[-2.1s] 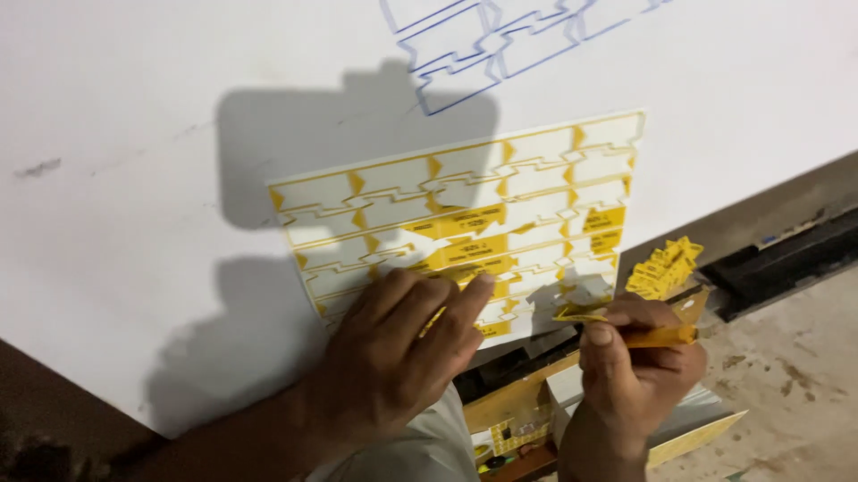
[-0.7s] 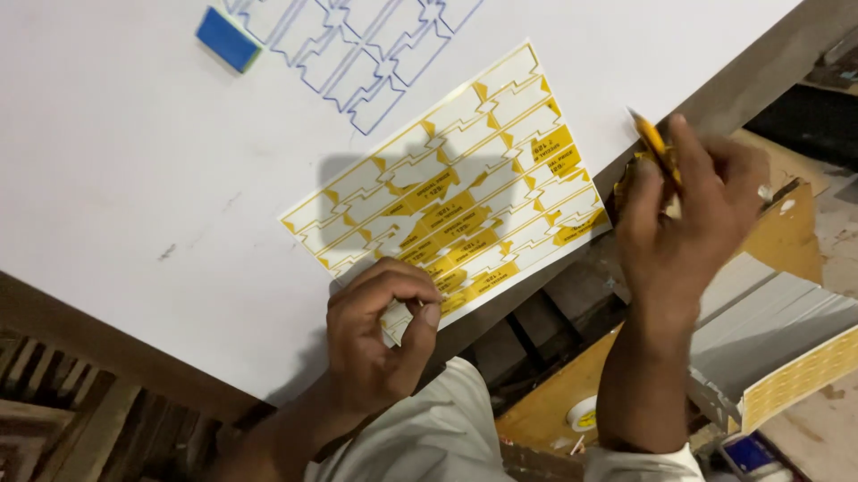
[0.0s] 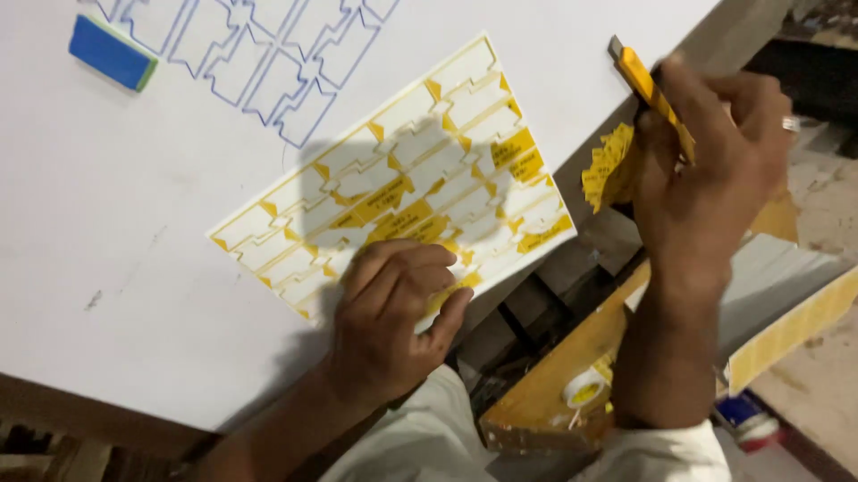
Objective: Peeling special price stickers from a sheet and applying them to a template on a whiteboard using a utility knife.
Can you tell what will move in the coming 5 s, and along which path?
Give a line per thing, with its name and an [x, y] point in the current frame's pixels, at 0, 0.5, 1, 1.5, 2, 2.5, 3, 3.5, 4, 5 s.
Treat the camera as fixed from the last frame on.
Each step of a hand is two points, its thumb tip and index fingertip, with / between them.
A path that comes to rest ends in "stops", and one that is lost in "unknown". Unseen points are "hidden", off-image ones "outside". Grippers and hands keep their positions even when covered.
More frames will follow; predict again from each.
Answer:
yellow and white sticker sheet: [405, 198] [417, 186] [418, 201] [410, 191] [414, 192] [408, 199] [459, 195] [461, 129] [441, 11] [429, 2]
yellow utility knife: [657, 102] [530, 259] [523, 259] [526, 257] [528, 253] [549, 245] [563, 306] [480, 318] outside outside
small yellow price sticker piece: hidden hidden hidden hidden hidden [529, 246] [550, 273] [454, 292] outside [339, 20]
left hand: [460, 289]/[445, 279] [452, 258]/[441, 244] [447, 264]/[441, 253] [449, 267]/[438, 238] [451, 267]/[444, 235] [447, 278]/[447, 236] [445, 247]/[517, 289] [408, 244]/[339, 116] [354, 50]/outside outside
right hand: [665, 134]/[673, 86] [528, 273]/[523, 234] [540, 283]/[510, 241] [520, 275]/[498, 240] [519, 267]/[500, 239] [546, 251]/[547, 225] [559, 295]/[556, 271] [486, 301]/[481, 279] outside [388, 33]/[390, 12]

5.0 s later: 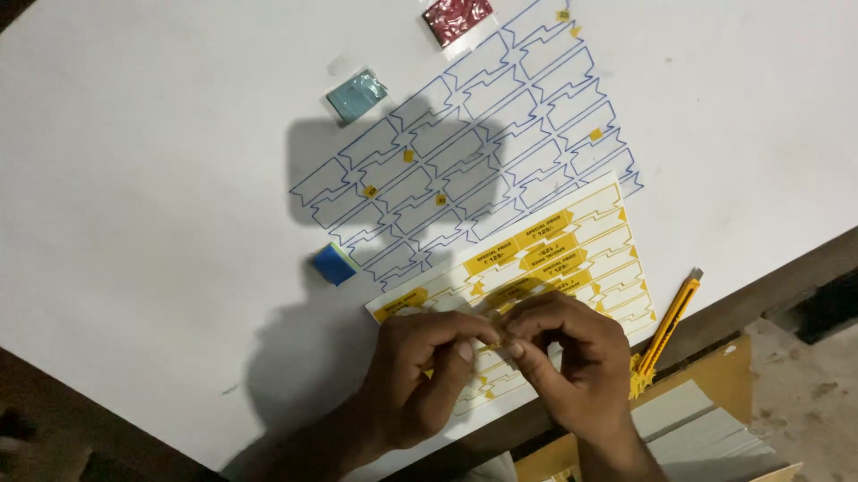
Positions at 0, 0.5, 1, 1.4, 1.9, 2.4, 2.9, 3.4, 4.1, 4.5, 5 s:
small yellow price sticker piece: [493, 345] [500, 337] [496, 355] [497, 383] [489, 375] [457, 340] [510, 376] [524, 372] [533, 382] [523, 377] [513, 368]
left hand: [462, 341]/[489, 335] [463, 345]/[475, 318] [482, 362]/[481, 352] [494, 381]/[484, 373] [465, 378]/[490, 375] [436, 334]/[452, 324] [489, 367]/[501, 368] [509, 379]/[519, 372] [524, 387]/[526, 364] [513, 376]/[510, 362] [503, 372]/[501, 356]
right hand: [514, 344]/[517, 330] [523, 336]/[526, 331] [511, 356]/[514, 351] [503, 380]/[513, 367] [713, 336]/[710, 344] [638, 379]/[640, 384] [601, 387]/[619, 380] [530, 379]/[538, 368] [538, 383]/[545, 377] [529, 379]/[538, 376] [524, 366]/[529, 363]

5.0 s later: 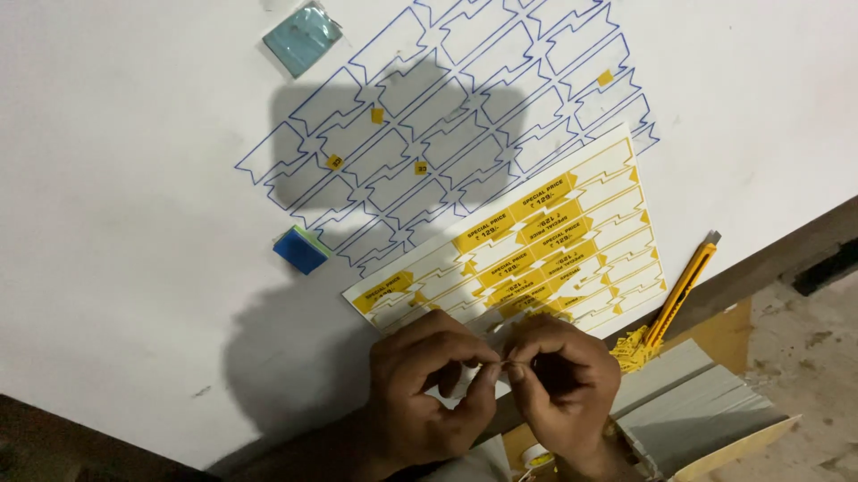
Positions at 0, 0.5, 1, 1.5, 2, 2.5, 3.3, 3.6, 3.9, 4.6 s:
small yellow price sticker piece: [503, 363] [501, 380] [510, 355] [529, 301] [472, 272] [463, 269] [465, 268] [490, 266] [441, 150] hidden
left hand: [493, 370]/[490, 354] [496, 376]/[484, 370] [439, 373]/[454, 360] [213, 174]/[223, 165] [229, 161]/[245, 162] [240, 164]/[244, 158] [242, 165]/[245, 157] [237, 174]/[222, 160] [236, 186]/[220, 171] [221, 171]/[203, 155]
right hand: [515, 358]/[520, 355] [507, 372]/[517, 372] [535, 361]/[525, 354] [540, 304]/[545, 295] [487, 279]/[489, 270] [474, 283]/[477, 275] [481, 275]/[478, 273] [511, 281]/[506, 262] [470, 141]/[457, 115] [428, 111]/[354, 85]

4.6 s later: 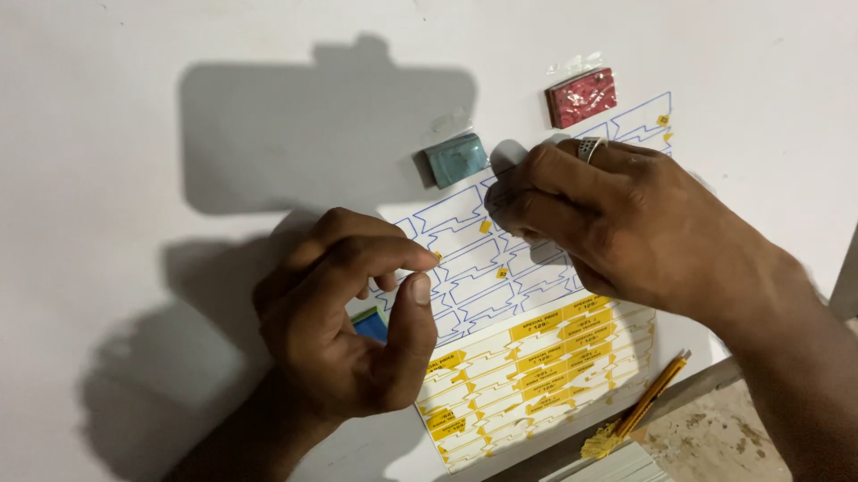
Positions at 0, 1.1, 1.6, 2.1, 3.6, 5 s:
small yellow price sticker piece: hidden hidden [617, 326] [627, 300] hidden [507, 231]
left hand: [419, 270]/[421, 259] [424, 273]/[427, 263] [436, 274]/[434, 270] [445, 271]/[437, 266] [435, 290]/[417, 298] [437, 293]/[429, 290]
right hand: [548, 230]/[497, 198] [615, 276]/[611, 292] [639, 307]/[632, 312] [612, 307]/[646, 300] [519, 215]/[510, 199] [540, 241]/[532, 204]

